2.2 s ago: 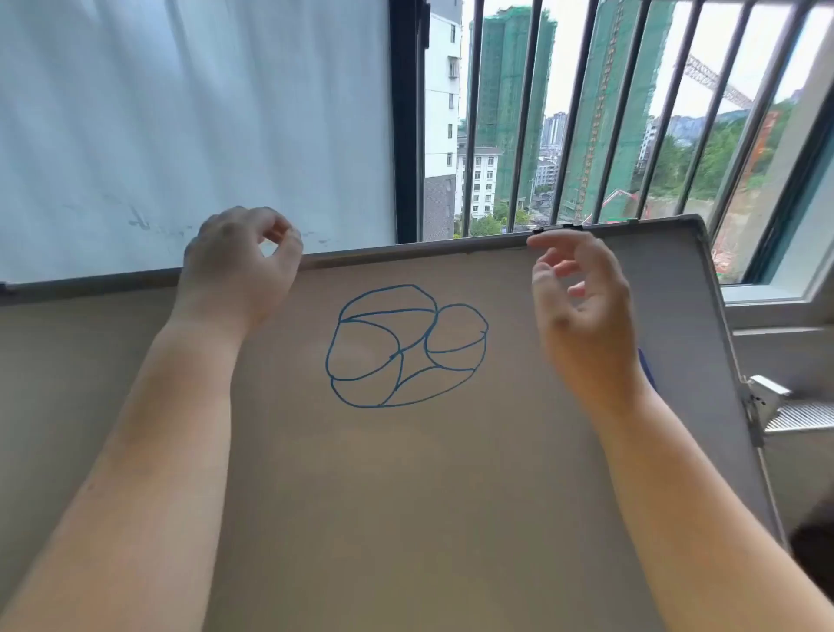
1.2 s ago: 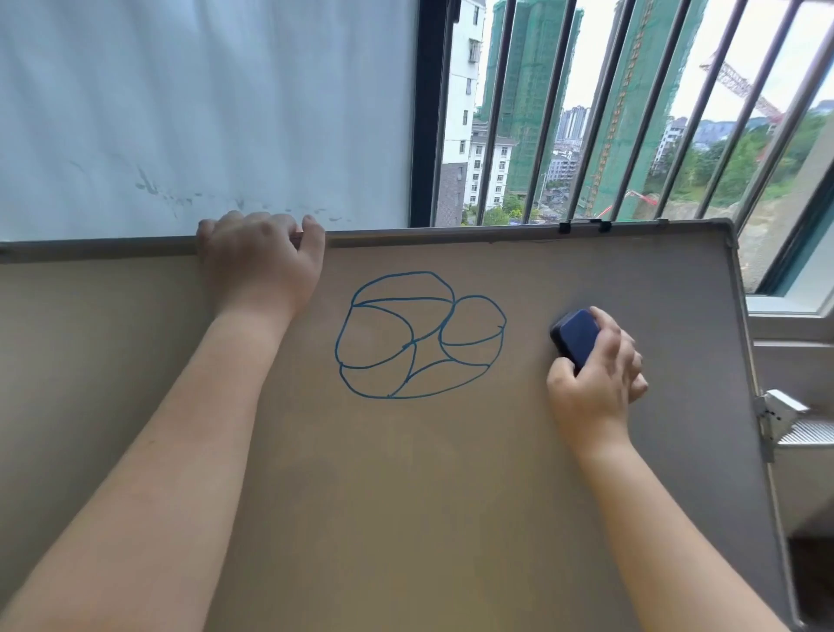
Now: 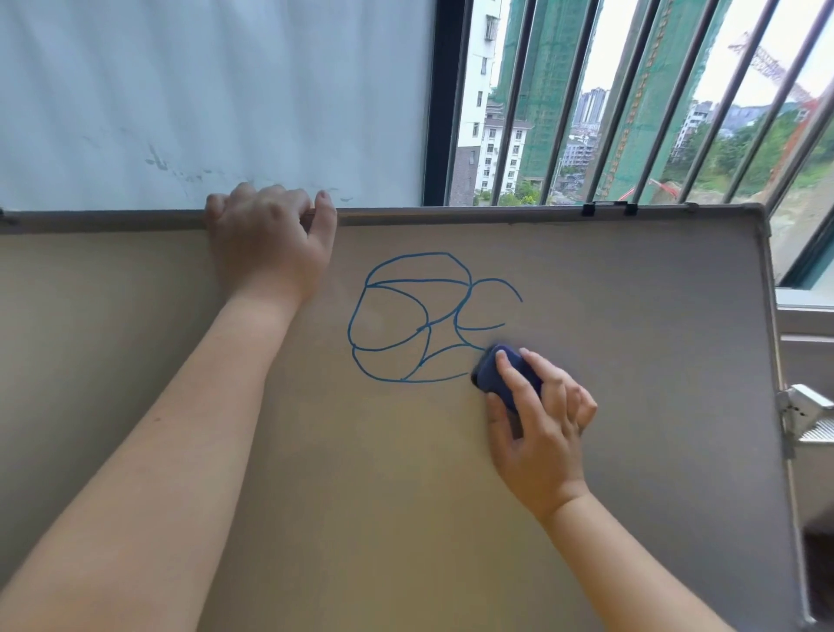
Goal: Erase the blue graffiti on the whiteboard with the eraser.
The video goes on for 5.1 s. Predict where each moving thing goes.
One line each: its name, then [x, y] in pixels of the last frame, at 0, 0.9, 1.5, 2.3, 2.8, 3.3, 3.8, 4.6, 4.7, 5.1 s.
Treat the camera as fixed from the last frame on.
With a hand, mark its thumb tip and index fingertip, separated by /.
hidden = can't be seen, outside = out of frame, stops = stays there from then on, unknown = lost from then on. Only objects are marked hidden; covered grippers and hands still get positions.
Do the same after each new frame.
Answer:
blue whiteboard eraser: [511, 383] [421, 424] [549, 304] [378, 420] [495, 278] [393, 326] [383, 314] [336, 384] [340, 422] [398, 425]
right hand: [496, 389]/[505, 354] [402, 435]/[411, 395] [529, 296]/[555, 268] [366, 429]/[370, 389] [480, 278]/[503, 245] [381, 337]/[397, 296] [378, 325]/[385, 285] [328, 401]/[329, 360] [333, 440]/[326, 399] [388, 442]/[377, 406]

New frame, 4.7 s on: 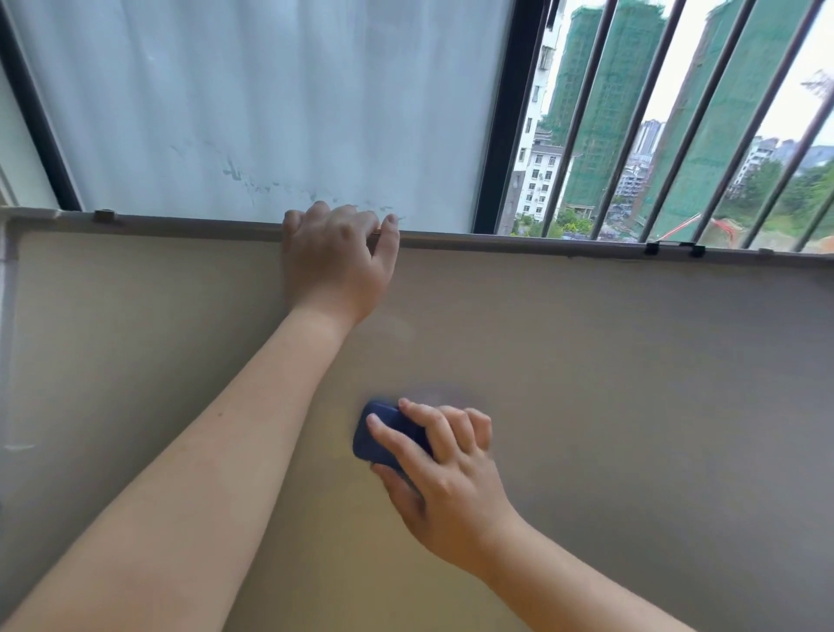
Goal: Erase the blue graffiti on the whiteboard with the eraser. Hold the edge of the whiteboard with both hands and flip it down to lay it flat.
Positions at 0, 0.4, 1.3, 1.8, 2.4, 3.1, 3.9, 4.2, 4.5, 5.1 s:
blue whiteboard eraser: [397, 440] [453, 451] [669, 382] stops
gray-framed whiteboard: [451, 443] [451, 443] [451, 443] [450, 444] [442, 446] [497, 464] [539, 432] [551, 417] [513, 401] [475, 385]
left hand: [385, 215]/[363, 254] [390, 214]/[369, 255] [410, 223]/[369, 254] [395, 339]/[372, 240] [397, 346]/[373, 241] [419, 345]/[398, 226] [470, 290]/[463, 195] [486, 281]/[485, 193] [462, 276]/[454, 189] [425, 266]/[414, 182]
right hand: [380, 456]/[378, 414] [433, 464]/[426, 427] [586, 327]/[617, 274] [550, 321]/[549, 233] [556, 324]/[569, 246] [591, 318]/[630, 238] [623, 289]/[679, 216] [630, 285]/[694, 217] [592, 274]/[648, 208] [550, 263]/[594, 205]

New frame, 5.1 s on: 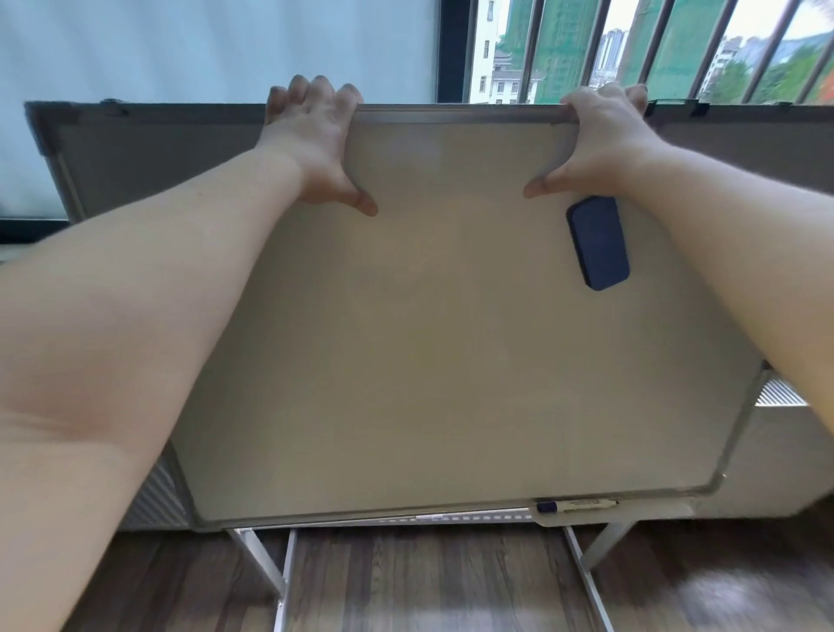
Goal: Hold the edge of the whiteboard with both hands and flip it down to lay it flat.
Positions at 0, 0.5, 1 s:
gray-framed whiteboard: [450, 341] [487, 331] [480, 342]
left hand: [379, 215]/[351, 115] [403, 208]/[376, 112] [403, 203]/[380, 89]
right hand: [518, 193]/[562, 118] [541, 185]/[591, 108] [546, 187]/[591, 104]

